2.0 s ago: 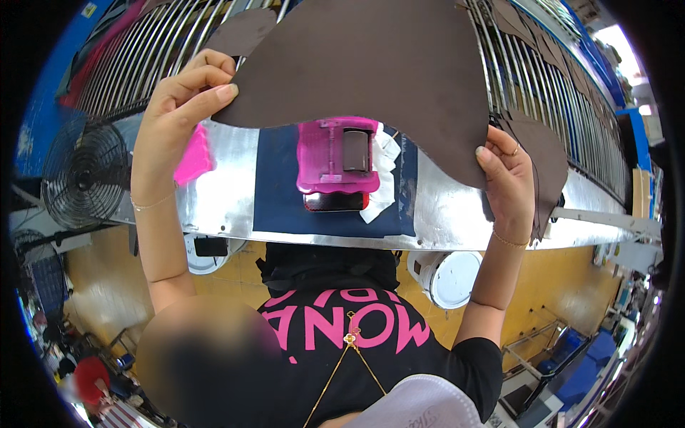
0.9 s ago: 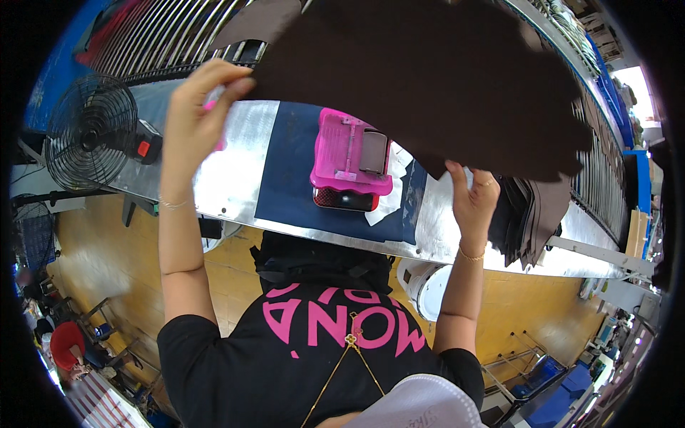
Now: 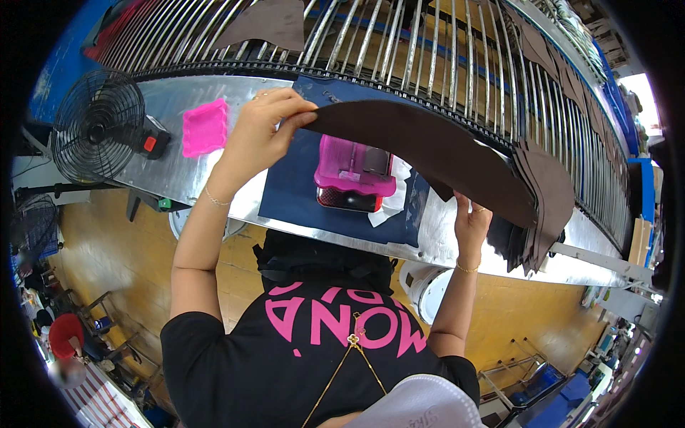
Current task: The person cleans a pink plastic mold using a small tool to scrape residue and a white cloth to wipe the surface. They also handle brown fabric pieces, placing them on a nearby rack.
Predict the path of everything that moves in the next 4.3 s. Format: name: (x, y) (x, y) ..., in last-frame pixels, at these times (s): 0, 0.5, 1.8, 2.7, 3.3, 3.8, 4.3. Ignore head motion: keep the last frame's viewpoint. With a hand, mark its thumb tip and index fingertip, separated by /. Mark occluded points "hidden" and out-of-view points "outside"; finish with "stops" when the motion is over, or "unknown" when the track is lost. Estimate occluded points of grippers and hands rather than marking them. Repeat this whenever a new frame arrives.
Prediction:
brown curved fabric piece: (433, 144) (509, 201) (515, 144) (477, 110) (303, 50) (397, 102) (491, 143)
left hand: (306, 118)/(310, 110) (397, 162)/(401, 151) (321, 78)/(331, 99) (279, 122)/(272, 118) (170, 107)/(167, 98) (259, 120)/(256, 111) (357, 136)/(360, 128)
right hand: (458, 192)/(457, 187) (532, 236)/(534, 231) (540, 215)/(538, 186) (531, 210)/(540, 182) (387, 136)/(387, 131) (446, 169)/(447, 166) (494, 204)/(496, 208)

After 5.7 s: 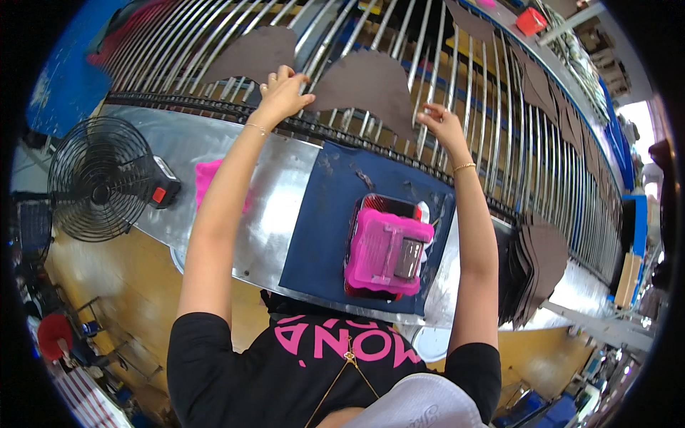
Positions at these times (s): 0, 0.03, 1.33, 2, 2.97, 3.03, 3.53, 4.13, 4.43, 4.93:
pink plastic mold with roller: (387, 253) (387, 253) (389, 248) (390, 248) (379, 251) (380, 250) (379, 247) (379, 246) (377, 246) (368, 255)
white cloth: (424, 219) (424, 219) (424, 219) (424, 219) (410, 236) (412, 237) (405, 228) (411, 243) (402, 240) (413, 241)
left hand: (311, 96)/(305, 82) (315, 98)/(309, 83) (358, 231)/(386, 207) (344, 298)/(364, 180) (343, 281)/(366, 224) (342, 281)/(364, 224) (342, 280)/(359, 224) (342, 279)/(361, 222) (341, 279)/(360, 224) (331, 296)/(339, 235)
right hand: (420, 115)/(426, 107) (423, 116)/(429, 107) (392, 278)/(415, 262) (409, 276)/(426, 262) (428, 264)/(430, 260) (429, 264)/(431, 260) (414, 246)/(427, 232) (419, 250)/(420, 242) (412, 249)/(411, 240) (418, 261)/(423, 254)

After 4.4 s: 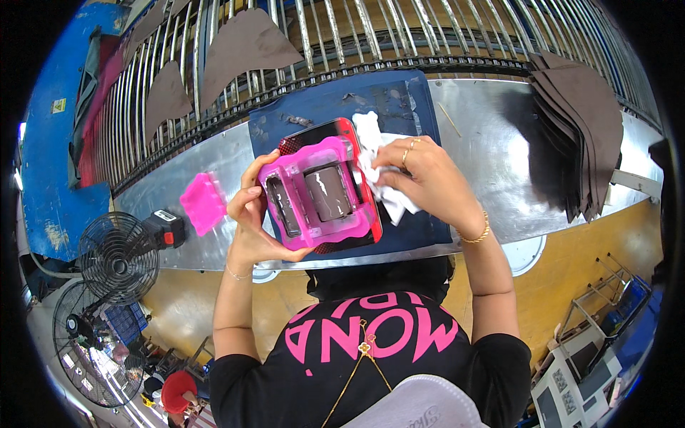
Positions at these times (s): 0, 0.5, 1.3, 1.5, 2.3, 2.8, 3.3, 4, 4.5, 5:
pink plastic mold with roller: (316, 196) (312, 209) (302, 226) (308, 223) (323, 205) (319, 201) stops
white cloth: (380, 166) (386, 161) (378, 194) (383, 188) (386, 173) (413, 146) (391, 151) (391, 147) (421, 145) (424, 155)
left hand: (317, 242)/(263, 188) (311, 264)/(253, 209) (307, 276)/(244, 228) (309, 274)/(256, 217) (321, 250)/(286, 194) (326, 245)/(269, 179) (326, 252)/(252, 182) (318, 266)/(231, 193) stops
right hand: (381, 174)/(378, 164) (393, 186)/(391, 176) (382, 236)/(372, 224) (386, 236)/(374, 228) (395, 214)/(383, 209) (424, 162)/(421, 151) (402, 188)/(396, 164) (403, 173)/(388, 142) (431, 135)/(421, 108) (440, 167)/(440, 158)

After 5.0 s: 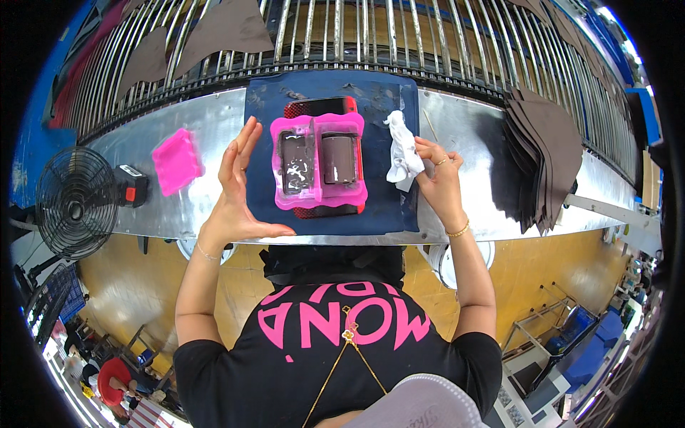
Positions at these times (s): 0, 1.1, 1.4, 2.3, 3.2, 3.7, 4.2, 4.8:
white cloth: (402, 152) (400, 161) (384, 147) (382, 171) (404, 149) (420, 157) (429, 166) (485, 101)
right hand: (414, 165)/(416, 157) (418, 169)/(409, 155) (400, 150)/(395, 145) (397, 179)/(383, 162) (407, 156)/(399, 143) (418, 163)/(423, 149) (433, 171)/(440, 158) (492, 113)/(493, 85)

